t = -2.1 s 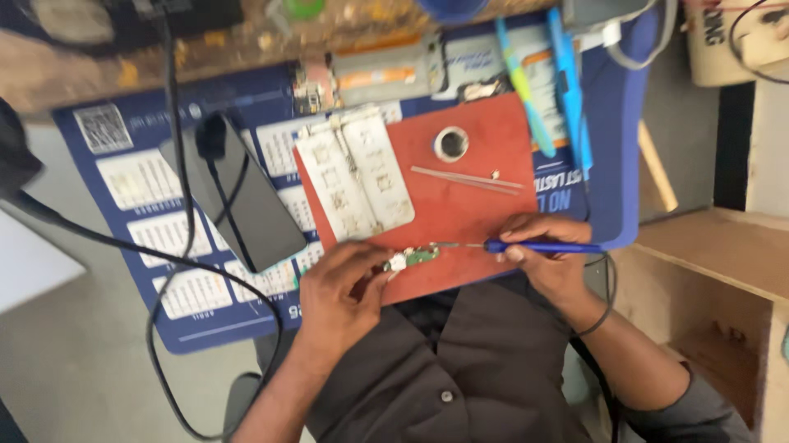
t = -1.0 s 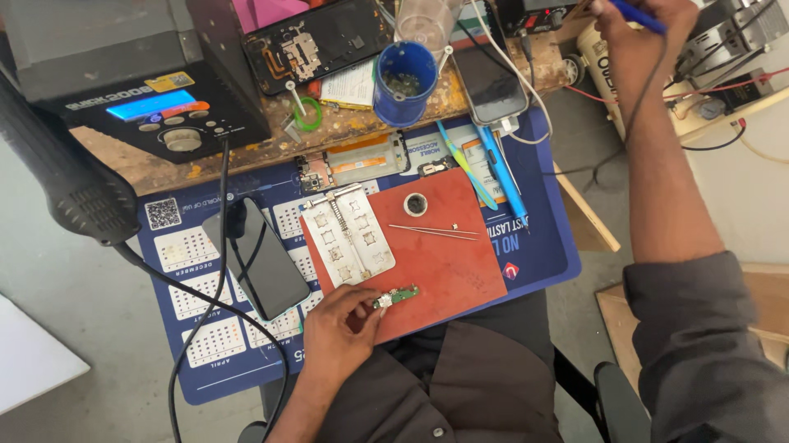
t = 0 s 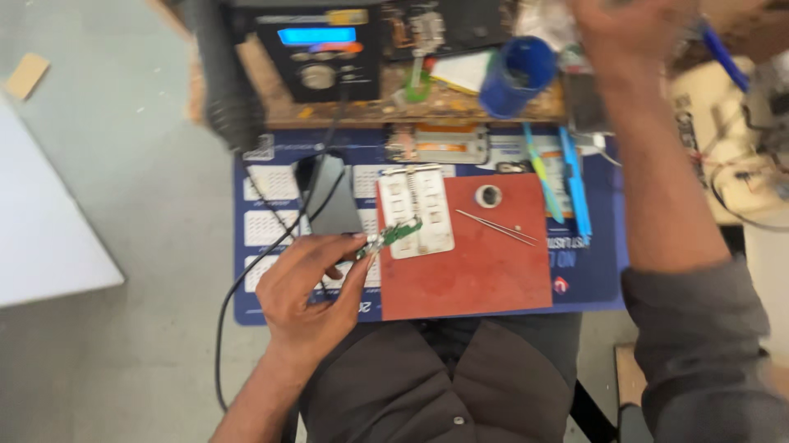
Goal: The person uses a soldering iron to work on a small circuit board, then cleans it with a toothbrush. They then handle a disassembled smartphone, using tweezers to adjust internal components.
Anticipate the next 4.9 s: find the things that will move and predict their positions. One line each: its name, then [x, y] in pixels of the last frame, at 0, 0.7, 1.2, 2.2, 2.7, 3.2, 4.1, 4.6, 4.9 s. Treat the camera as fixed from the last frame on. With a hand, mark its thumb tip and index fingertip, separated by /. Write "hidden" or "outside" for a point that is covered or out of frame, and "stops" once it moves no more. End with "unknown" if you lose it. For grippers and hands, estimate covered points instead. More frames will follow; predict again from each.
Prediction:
small green circuit board: [388, 237] [367, 209] [376, 205] [375, 225] [382, 248] [442, 292] [451, 275] stops
clear plastic bottle: [545, 20] [426, 279] [427, 267] [568, 1] hidden hidden hidden hidden hidden
blue and green toothbrush: [540, 172] [540, 172] [540, 172] [540, 172] [540, 172] [541, 172] [491, 292] [488, 317] [482, 313]
left hand: [366, 253]/[357, 236] [355, 229]/[343, 217] [365, 233]/[352, 215] [361, 243]/[357, 226] [367, 264]/[364, 244] [426, 301]/[427, 283] [435, 284]/[436, 274] stops
right hand: outside [393, 276]/[404, 204] [391, 265]/[409, 187] outside unknown

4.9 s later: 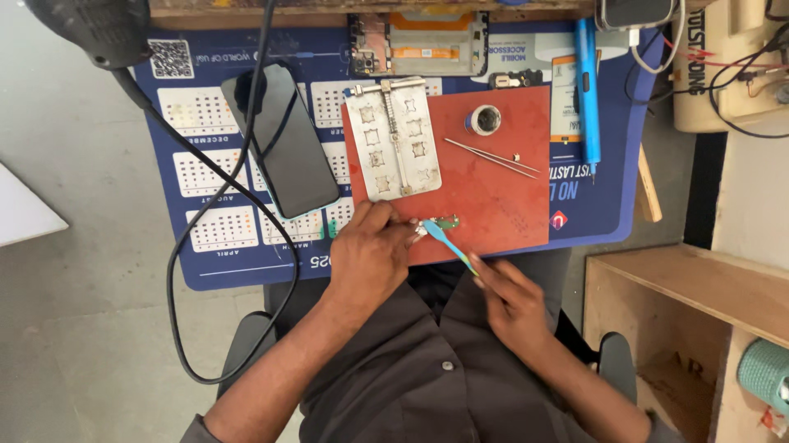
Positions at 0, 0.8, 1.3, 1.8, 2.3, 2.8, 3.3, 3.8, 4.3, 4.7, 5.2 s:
blue and green toothbrush: [467, 261] [509, 249] [473, 248] [492, 257] [469, 249] [471, 251] [481, 256] [466, 255] [571, 175] [547, 188] [547, 188]
right hand: [487, 281]/[475, 254] [533, 266]/[505, 241] [508, 263]/[483, 242] [513, 268]/[491, 246] [503, 273]/[476, 245] [506, 271]/[479, 242] [508, 273]/[484, 245] [496, 277]/[474, 248] [579, 211]/[574, 184] [610, 81]/[668, 26] [612, 51]/outside

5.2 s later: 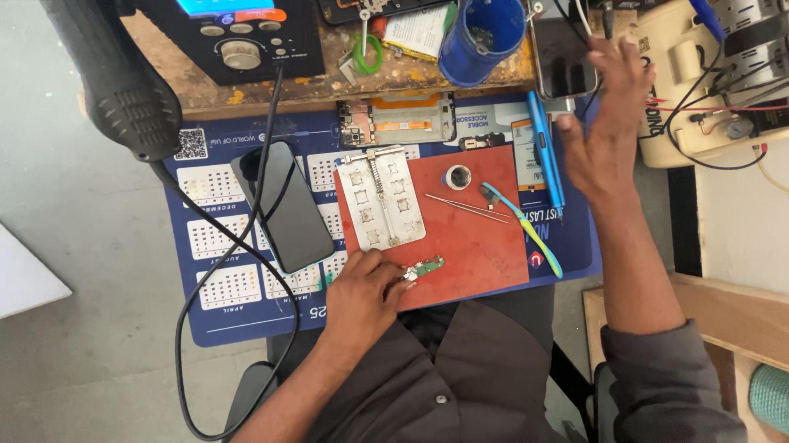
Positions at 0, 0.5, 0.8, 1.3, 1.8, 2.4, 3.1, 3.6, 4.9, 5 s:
smartphone with white charging cable: [563, 46] [563, 46] [563, 46] [559, 66] [559, 74] [558, 69] [552, 49] [551, 50] [560, 48] [561, 48]
right hand: [557, 114]/[592, 55] [574, 128]/[600, 77] [582, 104]/[628, 70] [548, 144]/[581, 123] [542, 151]/[566, 151] [548, 146]/[578, 141] [543, 119]/[572, 113] [564, 110]/[601, 100] [524, 105]/[608, 41] [523, 106]/[606, 42]

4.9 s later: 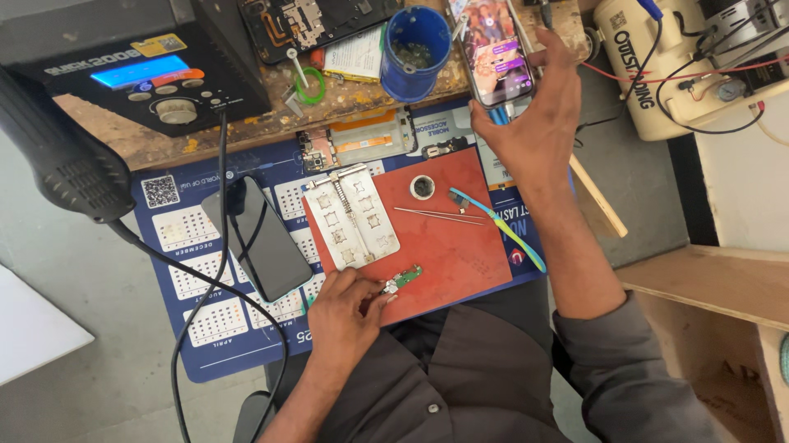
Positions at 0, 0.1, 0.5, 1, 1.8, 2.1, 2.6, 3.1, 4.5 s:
right hand: [476, 107]/[540, 35] [475, 108]/[540, 36] [461, 123]/[490, 65] [509, 117]/[536, 60] [505, 142]/[531, 78] [506, 144]/[532, 75] [505, 144]/[528, 78] [506, 149]/[526, 82] [530, 139]/[547, 58]

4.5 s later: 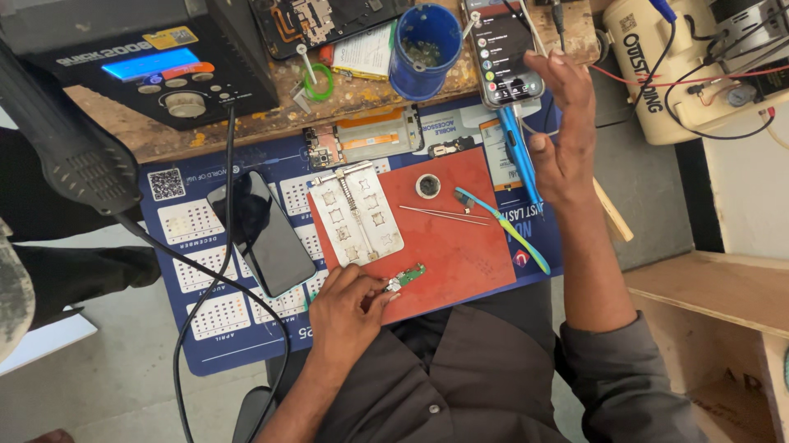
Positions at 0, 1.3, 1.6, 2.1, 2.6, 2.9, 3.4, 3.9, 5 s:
small green circuit board: [404, 278] [403, 278] [403, 277] [403, 280] [395, 285] [395, 282] [398, 279] [428, 291] outside
blue and green toothbrush: [507, 225] [507, 225] [507, 225] [507, 209] [450, 265] [451, 271] [483, 266] [491, 259] [491, 259]
left hand: [394, 295]/[380, 289] [393, 296]/[379, 288] [393, 294]/[379, 287] [392, 295]/[382, 280] [392, 293]/[387, 288] [391, 292]/[386, 286] [388, 294]/[381, 287] [415, 300]/[407, 290] outside
right hand: [536, 139]/[555, 58] [540, 136]/[556, 63] [529, 134]/[553, 98] [486, 204]/[490, 195] [437, 276]/[424, 275] [428, 276]/[420, 274] [454, 266]/[445, 265] [451, 310]/[454, 277] outside/[540, 407]

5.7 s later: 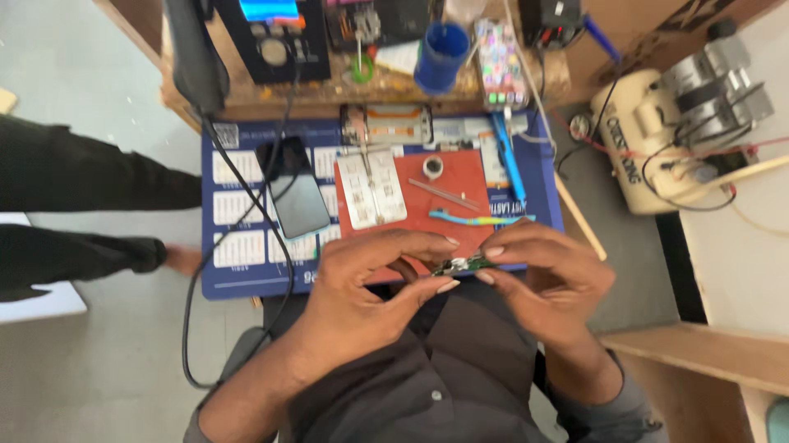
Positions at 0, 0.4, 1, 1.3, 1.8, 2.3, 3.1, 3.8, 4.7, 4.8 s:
blue soldering iron: [600, 39] [600, 39] [600, 39] [600, 39] [600, 39] [600, 39] [600, 39] [600, 39] [483, 77] [467, 81]
small green circuit board: [462, 265] [435, 251] [472, 255] [472, 258] [468, 256] [456, 249] [400, 244] [400, 241] [407, 235] [409, 232]
left hand: [445, 282]/[448, 248] [403, 258]/[403, 248] [448, 269]/[445, 254] [447, 275]/[448, 256] [430, 256]/[448, 247] [433, 245]/[458, 224] [396, 247]/[397, 245] [405, 243]/[401, 240] [398, 245]/[401, 231] [396, 246]/[400, 229]
right hand: [483, 271]/[497, 247] [701, 300]/[686, 256] [484, 265]/[501, 229] [487, 261]/[502, 233] [488, 259]/[502, 235] [485, 243]/[493, 227] [490, 187]/[484, 179] [597, 50]/[582, 47] [500, 136]/[510, 135] [480, 142]/[488, 143]

